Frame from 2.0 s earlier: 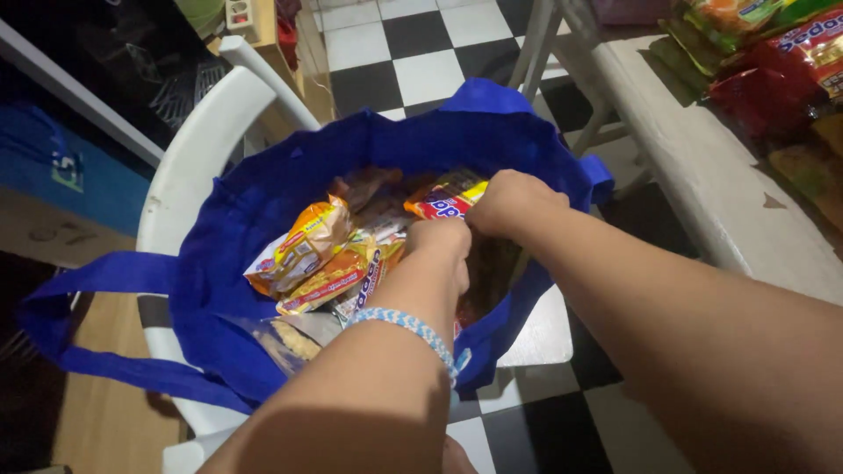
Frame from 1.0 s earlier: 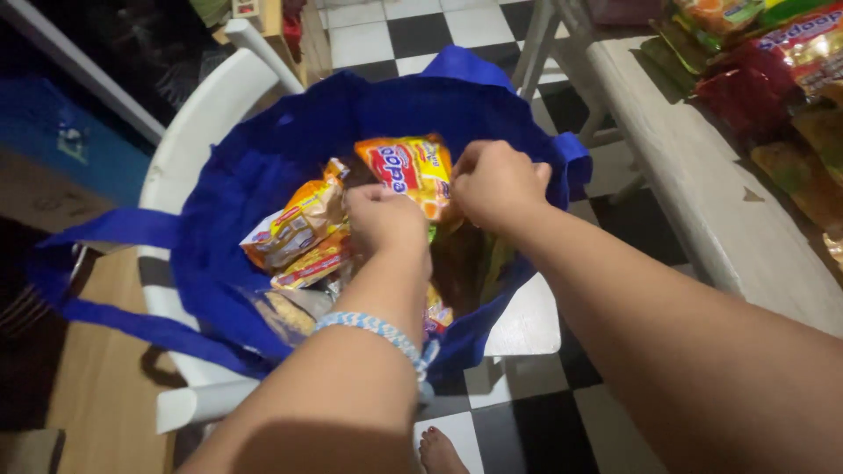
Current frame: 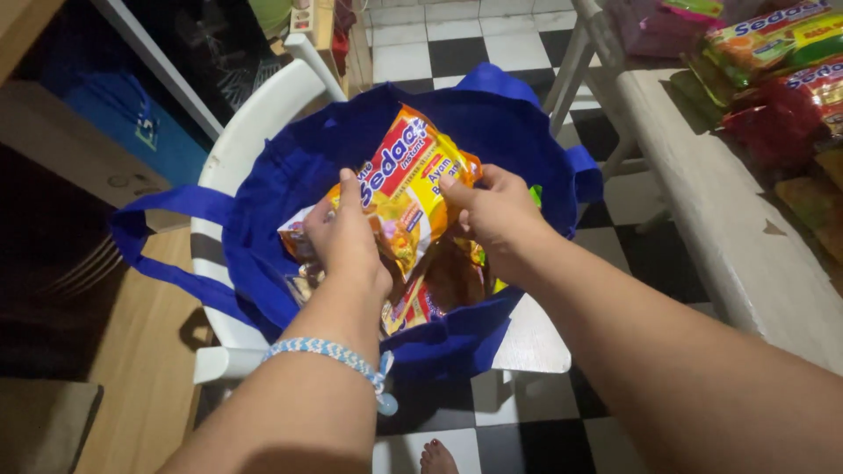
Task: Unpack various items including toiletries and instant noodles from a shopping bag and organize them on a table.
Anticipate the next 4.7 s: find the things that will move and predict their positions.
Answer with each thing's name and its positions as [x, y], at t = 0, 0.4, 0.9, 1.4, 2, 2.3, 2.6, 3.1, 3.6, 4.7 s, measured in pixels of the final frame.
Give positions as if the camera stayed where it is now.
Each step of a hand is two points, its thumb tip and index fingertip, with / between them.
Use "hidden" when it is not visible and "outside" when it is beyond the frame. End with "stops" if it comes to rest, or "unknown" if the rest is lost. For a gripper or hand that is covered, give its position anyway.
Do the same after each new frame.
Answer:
yellow Sedaap Ayam Bawang noodle packet: [411, 184] [419, 174] [524, 88] [811, 159] outside outside outside outside outside outside
left hand: [344, 170]/[340, 189] [338, 164]/[362, 184] [423, 53]/[440, 90] [740, 92]/[712, 127] outside outside outside/[837, 242] outside outside [565, 130]/[520, 120]
right hand: [443, 179]/[444, 178] [455, 177]/[451, 175] [593, 98]/[584, 88] outside outside outside outside outside outside [723, 131]/[764, 74]

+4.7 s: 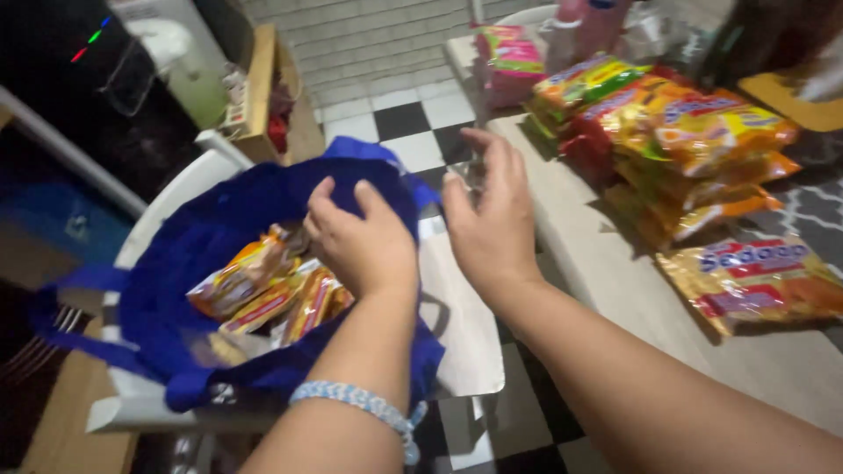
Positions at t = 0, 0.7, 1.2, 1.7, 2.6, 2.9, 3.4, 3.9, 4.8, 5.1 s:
gold Sedaap Ayam Spesial noodle packet: [314, 300] [319, 304] [322, 306] [287, 266] [285, 247] [302, 218] [499, 183] [702, 234] [803, 238] [804, 250]
left hand: [363, 187]/[329, 185] [302, 305]/[297, 320] [304, 292]/[316, 310] [252, 282]/[260, 274] [228, 255]/[249, 245] [247, 230]/[267, 221] [436, 180]/[441, 175] [636, 215]/[631, 214] [762, 239]/[717, 241] [731, 224]/[693, 231]
right hand: [453, 176]/[468, 131] [303, 305]/[335, 294] [309, 297]/[336, 272] [313, 254]/[332, 245] [334, 241]/[344, 237] [321, 239]/[356, 221] [517, 208]/[522, 198] [725, 259]/[728, 253] [831, 254]/[837, 255] [817, 272]/[835, 295]

